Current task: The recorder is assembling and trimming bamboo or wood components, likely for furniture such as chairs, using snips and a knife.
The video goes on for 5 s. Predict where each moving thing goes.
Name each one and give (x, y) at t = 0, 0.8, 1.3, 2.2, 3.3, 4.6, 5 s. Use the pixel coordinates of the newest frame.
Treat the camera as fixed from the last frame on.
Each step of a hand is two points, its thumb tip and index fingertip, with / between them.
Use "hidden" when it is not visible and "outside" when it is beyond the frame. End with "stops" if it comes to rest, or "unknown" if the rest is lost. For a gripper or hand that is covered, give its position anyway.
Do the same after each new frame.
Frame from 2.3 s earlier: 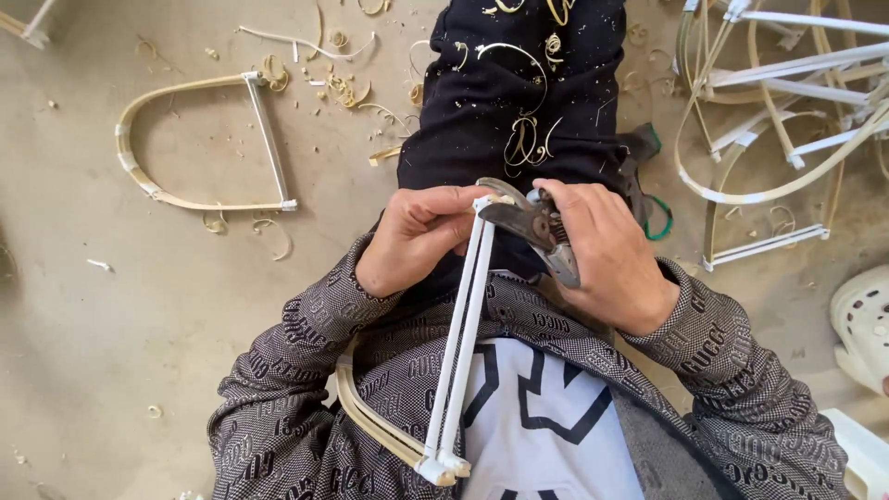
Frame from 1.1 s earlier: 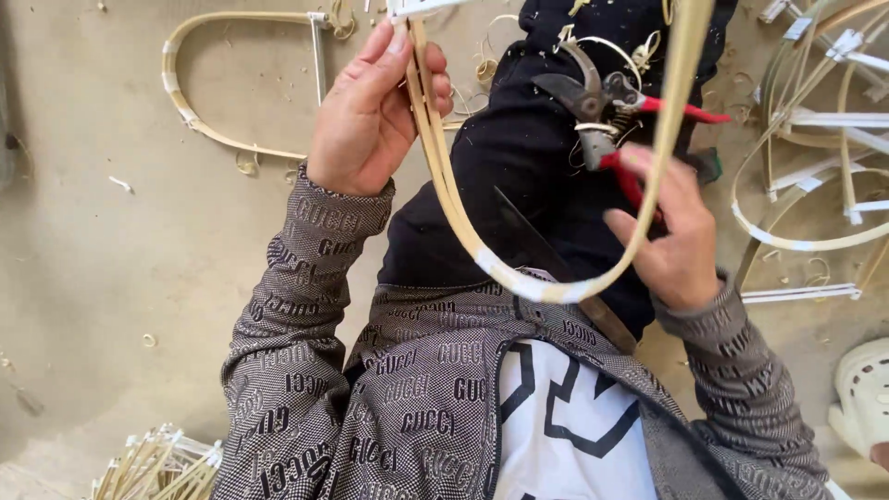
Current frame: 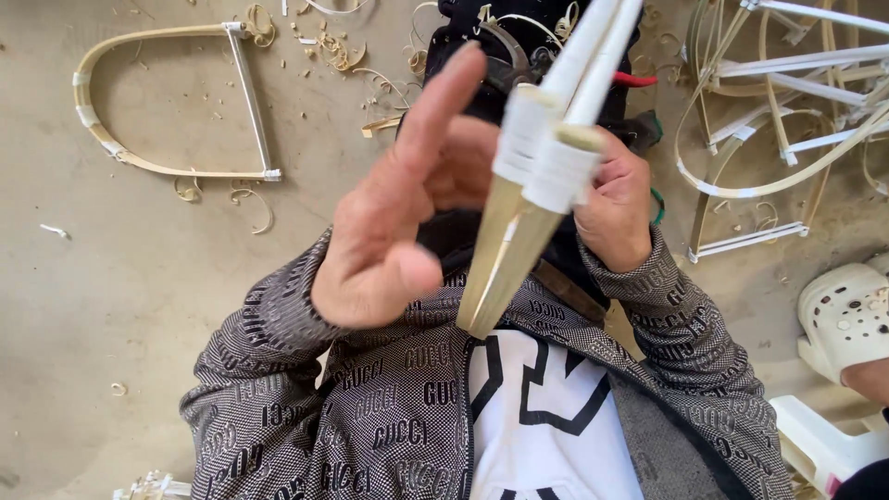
D-shaped bamboo frame with white crossbar: (535, 181) (553, 184) (499, 171) (494, 222) (498, 223) (457, 196) (479, 199)
wooden-handled knife: (563, 287) (495, 229) (508, 288) (467, 227) (465, 219) (507, 276) (567, 272)
left hand: (472, 250)/(451, 77) (390, 212)/(399, 163) (405, 210)/(427, 198) (402, 209)/(420, 211) (395, 209)/(413, 211) (387, 223)/(403, 224) (381, 239)/(395, 243)
right hand: (552, 167)/(548, 135) (482, 235)/(471, 195) (455, 244)/(432, 198) (437, 226)/(428, 201) (435, 223)/(422, 201) (441, 223)/(427, 206) (456, 196)/(462, 164)

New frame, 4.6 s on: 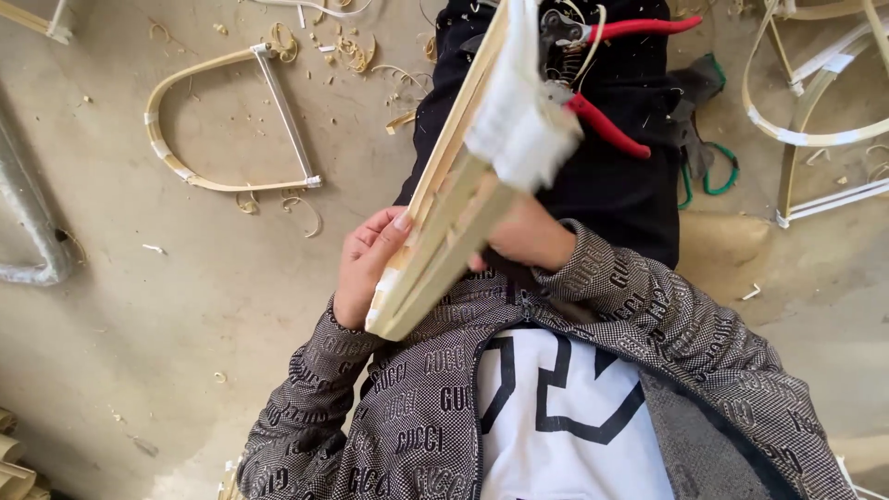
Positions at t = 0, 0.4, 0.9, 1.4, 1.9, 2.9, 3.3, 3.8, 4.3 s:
D-shaped bamboo frame with white crossbar: (472, 181) (495, 181) (508, 202) (494, 190) (497, 208) (487, 197) (497, 208) (476, 196) (458, 212)
wooden-handled knife: (511, 271) (573, 263) (476, 237) (574, 263) (511, 257) (559, 265) (474, 214) (562, 256) (570, 265)
left hand: (402, 218)/(420, 216) (398, 235)/(414, 237) (414, 224)/(433, 207) (403, 225)/(424, 210) (406, 225)/(427, 207) (402, 223)/(424, 206) (401, 220)/(422, 200) (400, 222)/(420, 205) (393, 231)/(410, 214)
right hand: (454, 213)/(442, 195) (468, 182)/(471, 147) (456, 222)/(454, 191) (474, 181)/(472, 151) (453, 208)/(452, 181) (465, 184)/(462, 151) (454, 204)/(450, 169) (477, 199)/(472, 165) (480, 175)/(482, 115)

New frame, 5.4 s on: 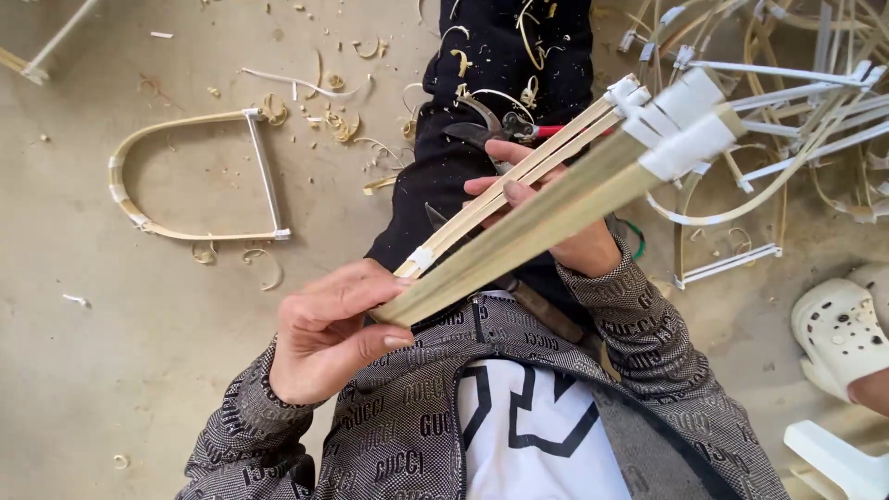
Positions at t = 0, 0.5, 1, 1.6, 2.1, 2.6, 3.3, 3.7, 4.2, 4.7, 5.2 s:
D-shaped bamboo frame with white crossbar: (549, 201) (530, 135) hidden hidden hidden hidden hidden hidden hidden hidden hidden
D-shaped bamboo frame with white crossbar: (197, 176) (197, 176) (204, 206) (247, 148) (371, 288) (425, 344) (423, 367) (405, 360) (397, 355) (417, 371) (432, 379)
red-handled pruning shears: (521, 139) (521, 139) (521, 139) (514, 157) (535, 158) (576, 214) (622, 238) (552, 257) (554, 253) (551, 251) (542, 249)
left hand: (398, 336)/(406, 284) (369, 246)/(353, 179) (281, 251)/(264, 235) (224, 220)/(202, 184) (273, 177)/(265, 138) (450, 227)/(467, 204) (465, 246)/(484, 225) stops
right hand: (507, 188)/(490, 144) (547, 173)/(530, 149) (752, 119)/(735, 104) (497, 221)/(492, 176) (530, 191)/(540, 132) (538, 251)/(528, 230) (551, 272)/(543, 257) (535, 282)/(532, 260) (534, 276)/(534, 249) (537, 272)/(538, 253) (528, 268)/(529, 249)

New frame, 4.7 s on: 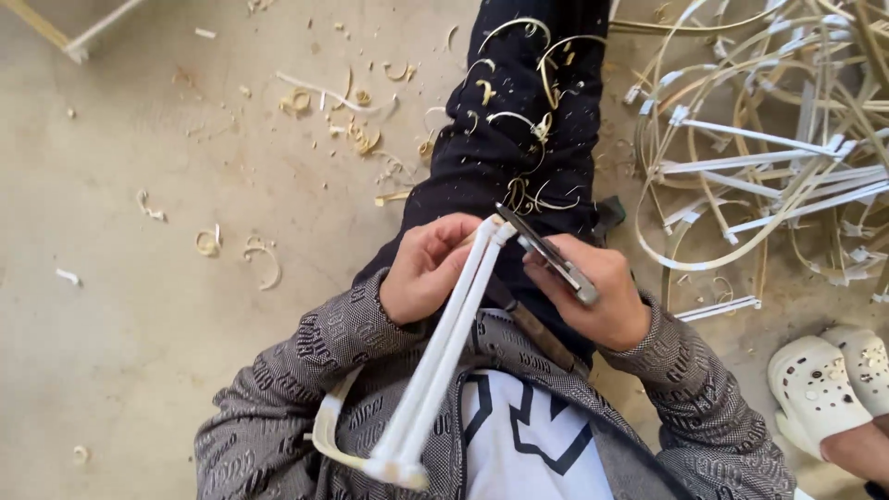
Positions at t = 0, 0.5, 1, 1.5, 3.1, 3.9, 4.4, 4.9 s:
D-shaped bamboo frame with white crossbar: (417, 361) (429, 371) (438, 345) (426, 347) (452, 347) (459, 275) hidden hidden
red-handled pruning shears: (553, 261) (545, 258) (526, 253) (521, 263) (557, 210) (529, 176) stops
wooden-handled knife: (517, 311) (517, 311) (517, 311) (517, 311) (517, 311) (491, 260) (489, 268) (486, 256)
left hand: (477, 247)/(496, 237) (478, 246)/(497, 233) (469, 236)/(490, 205) (471, 249)/(497, 225) (502, 235)/(516, 190) (454, 262)/(459, 267) unknown
right hand: (543, 274)/(546, 257) (534, 270)/(537, 253) (536, 271)/(540, 209) (522, 283)/(534, 215) (506, 240)/(514, 196) (495, 267)/(495, 266) (483, 288)/(488, 295) (477, 273)/(482, 286)

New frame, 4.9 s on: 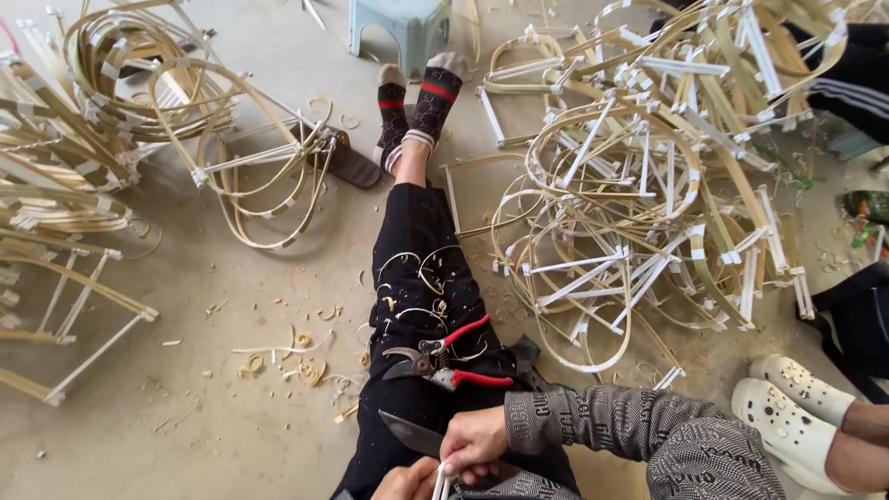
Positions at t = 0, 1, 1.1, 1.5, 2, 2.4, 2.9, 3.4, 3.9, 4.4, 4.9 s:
D-shaped bamboo frame with white crossbar: hidden outside outside outside outside outside outside (381, 396) (415, 369) (465, 374) (491, 353)
red-handled pruning shears: (440, 364) (471, 355) (478, 372) (491, 413) (477, 415) (474, 430) (472, 412) (449, 380) stops
right hand: (447, 470)/(458, 481) (469, 373)/(456, 337) (470, 390)/(459, 358) (480, 430)/(469, 408) (482, 427)/(460, 385) (473, 461)/(453, 387) (474, 419)/(472, 396) (451, 426)/(440, 356) (487, 391)/(471, 360) (484, 389)/(473, 365) (491, 373)/(491, 350)

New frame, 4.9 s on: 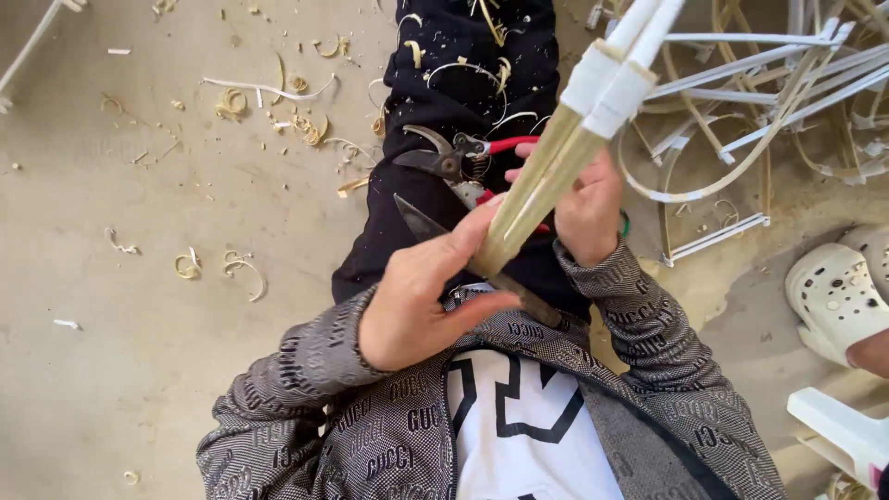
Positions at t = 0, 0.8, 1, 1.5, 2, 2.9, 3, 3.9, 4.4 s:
D-shaped bamboo frame with white crossbar: (563, 146) (409, 180) (458, 215) (507, 243) outside hidden hidden hidden hidden
red-handled pruning shears: (472, 167) (472, 167) (472, 167) (472, 167) (472, 167) (613, 249) (599, 299) hidden hidden
wooden-handled knife: (486, 271) (486, 271) (486, 271) (486, 271) (486, 271) (228, 186) (208, 189) hidden hidden
left hand: (511, 307)/(495, 202) (458, 231)/(482, 189) (465, 253)/(489, 216) (456, 261)/(480, 216) (420, 247)/(433, 213) (239, 186)/(225, 162) (219, 190)/(203, 177) outside (214, 301)/(196, 221)
right hand: (546, 164)/(555, 128) (529, 180)/(518, 146) (491, 201)/(487, 170) (501, 194)/(490, 165) (758, 118)/(769, 63) (590, 277)/(629, 242) (581, 315)/(620, 285) outside (460, 31)/outside

